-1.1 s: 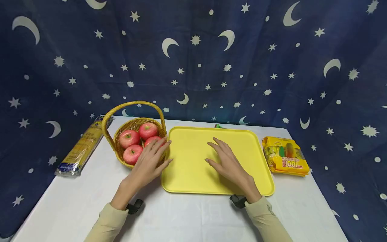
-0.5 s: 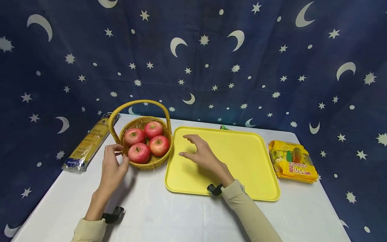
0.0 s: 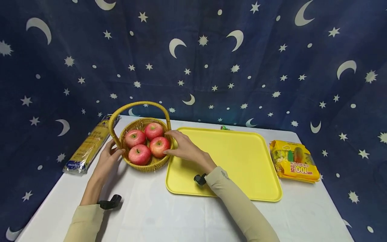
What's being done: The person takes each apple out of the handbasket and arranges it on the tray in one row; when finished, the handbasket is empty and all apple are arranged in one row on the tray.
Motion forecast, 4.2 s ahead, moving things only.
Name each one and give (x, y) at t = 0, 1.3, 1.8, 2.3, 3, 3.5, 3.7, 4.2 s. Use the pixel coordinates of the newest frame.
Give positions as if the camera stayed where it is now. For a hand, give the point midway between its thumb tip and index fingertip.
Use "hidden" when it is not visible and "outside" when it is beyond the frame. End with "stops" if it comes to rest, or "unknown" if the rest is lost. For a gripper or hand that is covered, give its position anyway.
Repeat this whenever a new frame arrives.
red apple: (160, 147) (156, 146) (163, 144) (181, 146) (185, 148) (184, 149) (183, 148) hidden
right hand: (165, 144) (156, 145) (163, 144) (181, 147) (185, 149) (183, 148) (180, 146) (163, 144)

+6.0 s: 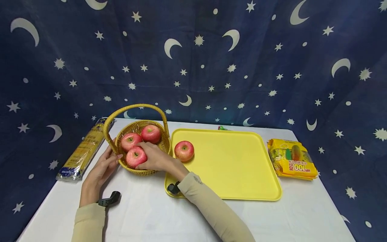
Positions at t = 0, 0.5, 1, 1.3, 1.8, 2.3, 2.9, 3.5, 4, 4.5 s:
red apple: (137, 157) (145, 152) (164, 152) (178, 150) (200, 145) (206, 150) stops
right hand: (136, 156) (145, 151) (163, 152) (179, 151) (201, 145) (207, 149) (207, 153) (209, 150) (210, 141) (184, 141)

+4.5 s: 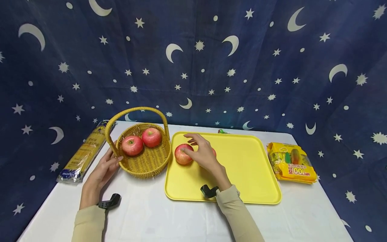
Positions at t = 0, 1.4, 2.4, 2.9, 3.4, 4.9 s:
red apple: (152, 138) (148, 137) (150, 148) (150, 148) (161, 149) (219, 150)
right hand: (184, 143) (144, 138) (148, 149) (145, 149) (158, 149) (217, 149)

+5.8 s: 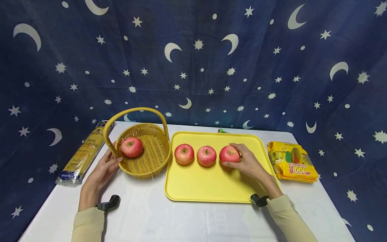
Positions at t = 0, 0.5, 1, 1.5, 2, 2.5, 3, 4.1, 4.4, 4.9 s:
right hand: (229, 154) (228, 155) (228, 153) (222, 143) (195, 144) (167, 147) (149, 146) (129, 146) (130, 148) (129, 153)

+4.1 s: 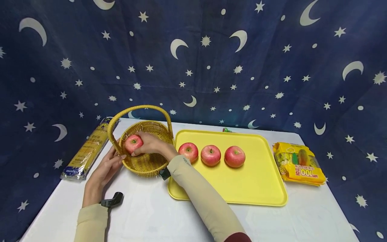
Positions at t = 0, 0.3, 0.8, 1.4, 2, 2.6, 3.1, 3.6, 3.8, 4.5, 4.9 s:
red apple: (134, 144) (134, 144) (135, 150) (138, 159) (149, 155) (166, 153) (185, 151) (207, 153) (215, 154) (253, 154) (260, 154)
right hand: (133, 143) (134, 145) (133, 151) (138, 159) (146, 155) (163, 153) (182, 152) (205, 154) (214, 154) (254, 153) (262, 153)

